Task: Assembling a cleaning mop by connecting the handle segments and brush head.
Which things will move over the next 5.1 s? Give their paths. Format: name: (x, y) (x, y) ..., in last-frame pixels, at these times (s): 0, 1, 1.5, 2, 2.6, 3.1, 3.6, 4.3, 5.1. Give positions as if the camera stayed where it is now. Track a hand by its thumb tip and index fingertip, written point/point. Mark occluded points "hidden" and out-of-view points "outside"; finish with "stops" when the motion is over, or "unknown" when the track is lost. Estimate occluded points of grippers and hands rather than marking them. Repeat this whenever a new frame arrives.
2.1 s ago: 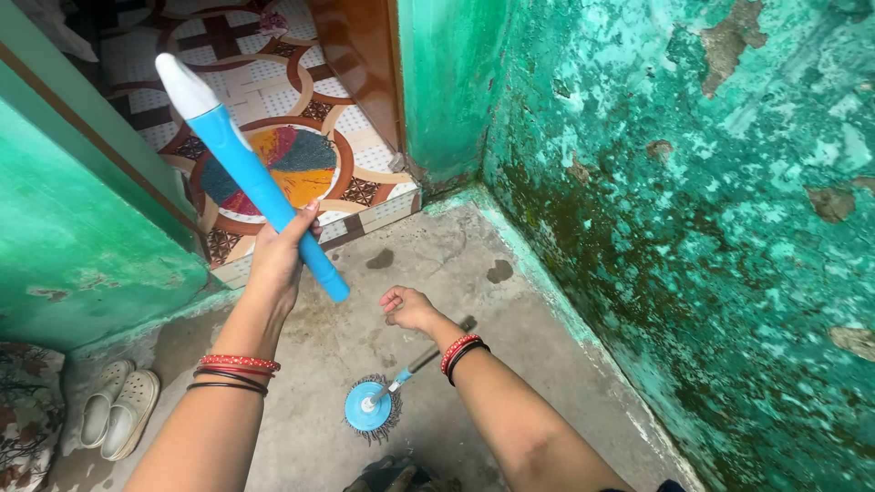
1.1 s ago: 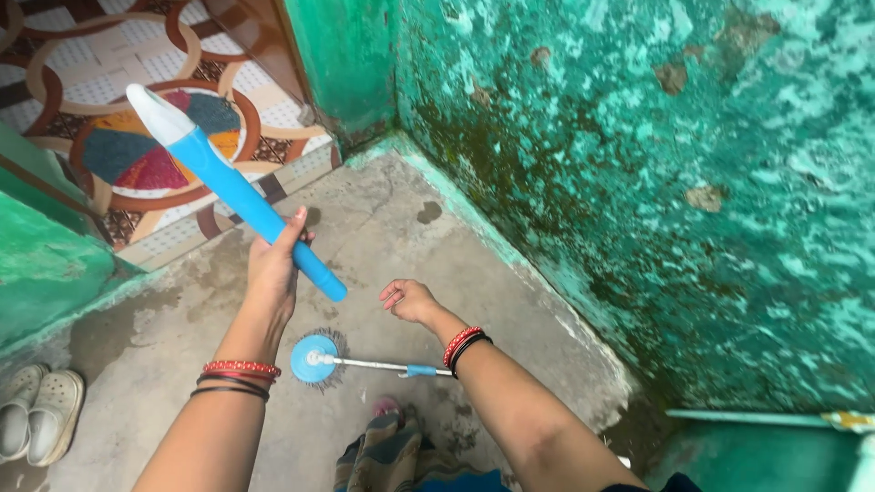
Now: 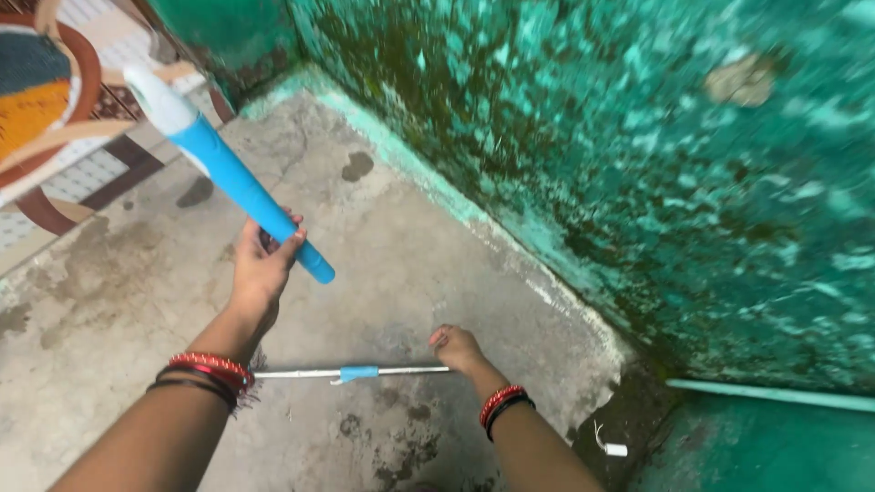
blue and white mop handle grip: (227, 172) (344, 209) (370, 222) (344, 162) (127, 31) outside hidden hidden hidden
metal mop pole with round blue brush head: (357, 373) (336, 382) (326, 388) (303, 350) (231, 347) (195, 366) (249, 367) (247, 343) (140, 430)
left hand: (300, 233)/(284, 212) (374, 253)/(366, 239) (394, 261)/(387, 247) (390, 222)/(379, 205) (230, 129)/(212, 108) outside outside unknown
right hand: (440, 348)/(432, 343) (448, 375)/(458, 368) (460, 379)/(465, 384) (424, 316)/(427, 310) (250, 286)/(252, 276) (155, 310)/(170, 296) (68, 306)/(112, 280) outside outside

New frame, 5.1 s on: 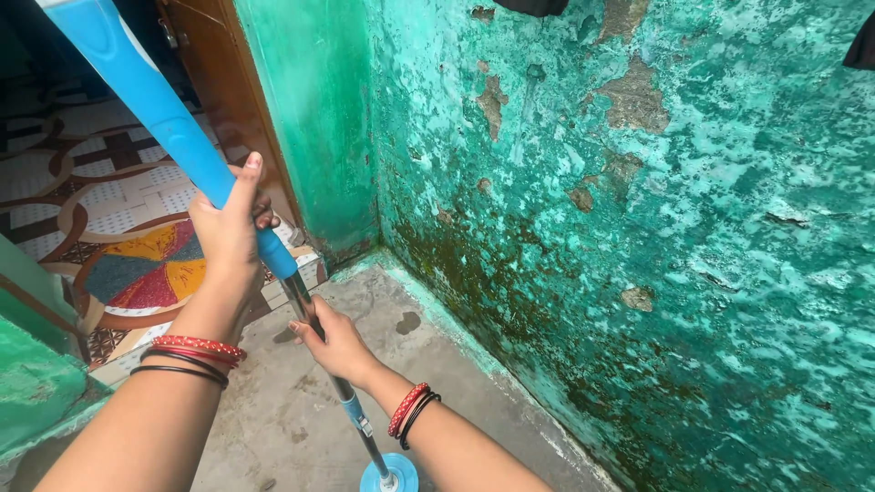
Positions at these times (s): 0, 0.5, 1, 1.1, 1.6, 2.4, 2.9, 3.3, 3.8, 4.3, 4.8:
blue and white mop handle grip: (171, 126) (179, 113) (193, 131) (185, 132) (189, 156) (144, 92) (140, 109) (147, 96) (317, 218) (352, 476) outside
metal mop pole with round blue brush head: (353, 407) (356, 411) (362, 405) (362, 409) (377, 417) (352, 356) (336, 374) (331, 368) (343, 430) (305, 437) (277, 442)
left hand: (258, 159)/(246, 184) (265, 151)/(251, 174) (275, 181)/(251, 203) (275, 185)/(254, 206) (270, 197)/(266, 221) (224, 84)/(214, 121) (213, 116)/(206, 146) (233, 123)/(225, 154) (384, 317)/(391, 272) outside/(403, 447) outside
right hand: (293, 324)/(306, 321) (279, 303)/(302, 324) (274, 322)/(297, 330) (273, 329)/(298, 334) (283, 337)/(308, 347) (375, 348)/(366, 347) (345, 346)/(351, 342) (318, 379)/(332, 360) (362, 404)/(352, 410) (368, 437)/(337, 417) (308, 429)/(287, 434)

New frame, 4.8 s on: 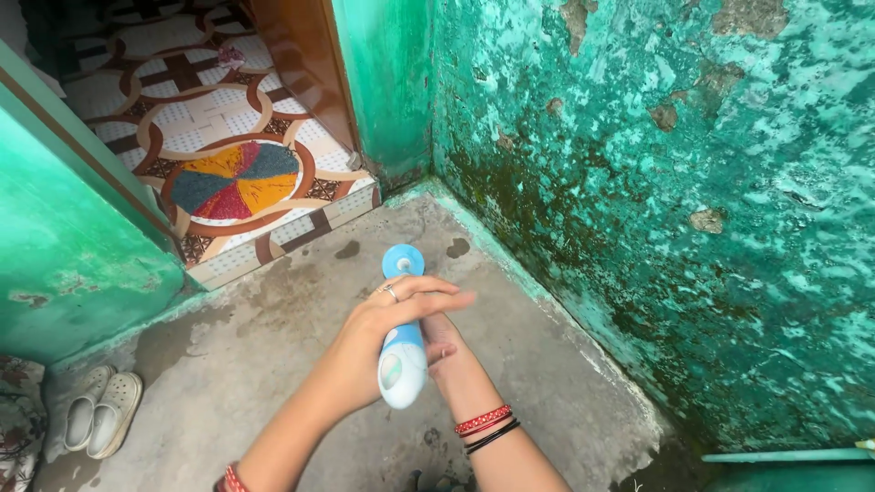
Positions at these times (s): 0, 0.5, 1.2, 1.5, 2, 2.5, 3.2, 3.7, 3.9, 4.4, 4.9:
blue and white mop handle grip: (402, 347) (351, 311) (331, 247) (288, 290) (293, 302) (265, 283) (260, 331) (228, 250) (235, 266) (151, 366) (124, 345)
metal mop pole with round blue brush head: (403, 269) (389, 251) (384, 201) (306, 243) (299, 234) (379, 214) (243, 302) (357, 202) (365, 195) (283, 242) (305, 220)
left hand: (445, 354)/(458, 305) (378, 306)/(371, 296) (361, 247)/(345, 235) (325, 288)/(297, 275) (326, 301)/(300, 283) (282, 236)/(304, 248) (262, 304)/(268, 306) (281, 226)/(282, 239) (301, 254)/(293, 257) (217, 334)/(207, 300) (180, 333)/(168, 309)
right hand: (410, 281)/(390, 287) (373, 258)/(374, 263) (344, 240)/(337, 242) (276, 286)/(276, 290) (275, 281)/(280, 281) (304, 253)/(307, 255) (237, 316)/(244, 318) (277, 225)/(282, 239) (286, 228)/(289, 232) (209, 297)/(209, 298) (211, 269)/(217, 269)

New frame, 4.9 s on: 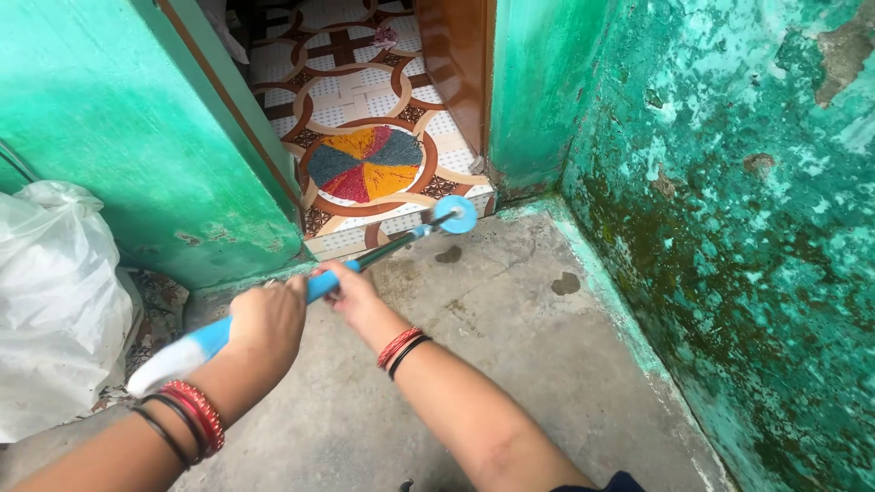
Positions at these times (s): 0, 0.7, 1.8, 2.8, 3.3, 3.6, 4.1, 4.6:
blue and white mop handle grip: (232, 328) (287, 255) (135, 411) (97, 377) outside outside outside outside
metal mop pole with round blue brush head: (418, 232) (515, 218) hidden (356, 320) (137, 489) (232, 450) (209, 367) outside
left hand: (281, 328)/(276, 299) (310, 250)/(319, 249) (192, 409)/(184, 404) (187, 361)/(189, 350) outside outside outside outside
right hand: (320, 263)/(325, 263) (428, 250)/(439, 219) (252, 378)/(251, 371) (287, 332)/(273, 326) (50, 443)/(76, 423) (98, 401)/(96, 392) (118, 407)/(128, 380) outside

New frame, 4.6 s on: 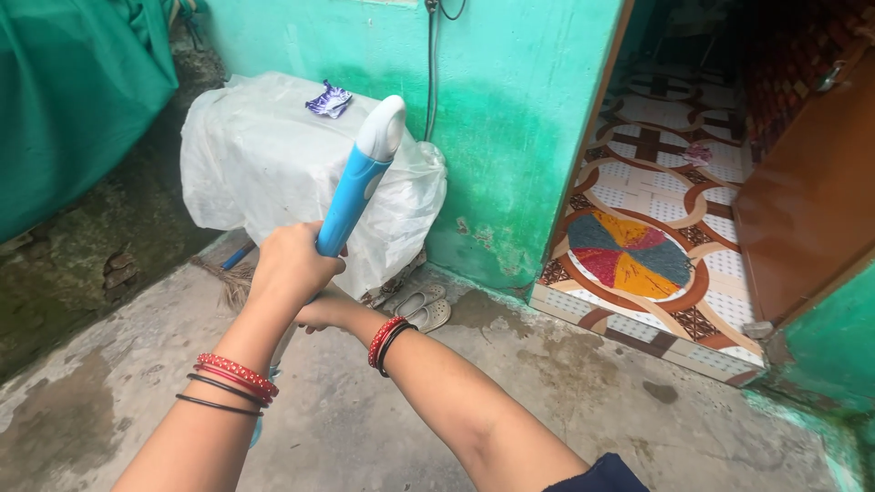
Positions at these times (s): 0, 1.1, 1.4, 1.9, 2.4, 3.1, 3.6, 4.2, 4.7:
blue and white mop handle grip: (351, 195) (112, 277) (185, 232) (11, 269) (57, 259) (87, 182) outside outside outside
metal mop pole with round blue brush head: (272, 372) (154, 411) (118, 423) (253, 343) (340, 291) (91, 309) (302, 268) outside outside
left hand: (338, 264)/(338, 250) (216, 294)/(212, 287) (193, 290)/(176, 282) (121, 287)/(122, 287) (170, 267)/(155, 265) (109, 229)/(100, 221) (44, 259)/(32, 260) outside outside
right hand: (276, 313)/(288, 306) (268, 342)/(274, 330) (156, 344)/(164, 331) (189, 327)/(202, 333) (236, 307)/(234, 299) (92, 305)/(103, 294) (160, 306)/(150, 295) outside outside

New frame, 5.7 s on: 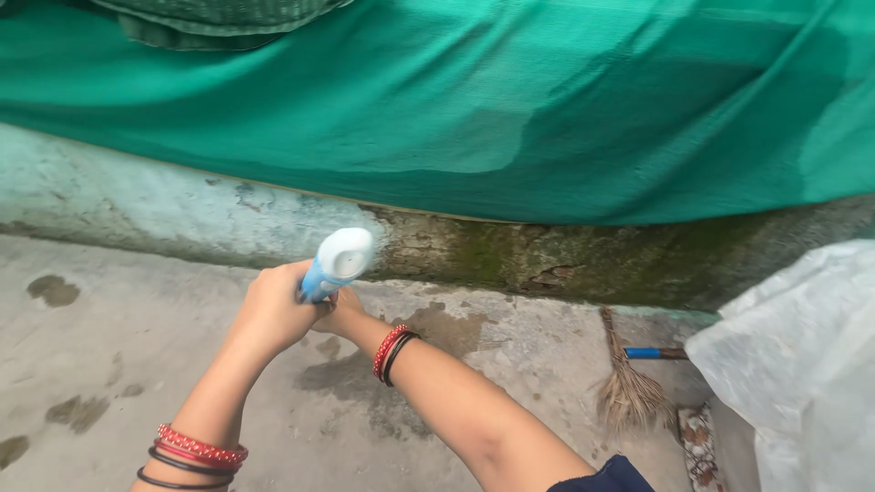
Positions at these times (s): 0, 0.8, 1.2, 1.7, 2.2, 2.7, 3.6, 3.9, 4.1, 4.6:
blue and white mop handle grip: (325, 276) (117, 272) (72, 334) (165, 311) (21, 299) (163, 241) (170, 136) (100, 182) (36, 168) (109, 221)
metal mop pole with round blue brush head: hidden (356, 341) (289, 403) (69, 371) (308, 321) (268, 286) (263, 295) (335, 259) (303, 246) (94, 327)
left hand: (330, 303)/(330, 293) (223, 295)/(208, 291) (184, 366)/(174, 356) (141, 331)/(143, 299) (153, 310)/(143, 302) (207, 260)/(203, 248) (232, 186)/(219, 201) (195, 194)/(189, 207) (142, 177)/(137, 191) (131, 241)/(123, 258)
right hand: (296, 317)/(300, 297) (307, 346)/(306, 343) (229, 398)/(237, 390) (151, 350)/(156, 348) (252, 332)/(252, 325) (230, 285)/(227, 276) (217, 261)/(243, 246) (214, 251)/(219, 226) (168, 233)/(170, 206) (114, 304)/(124, 286)

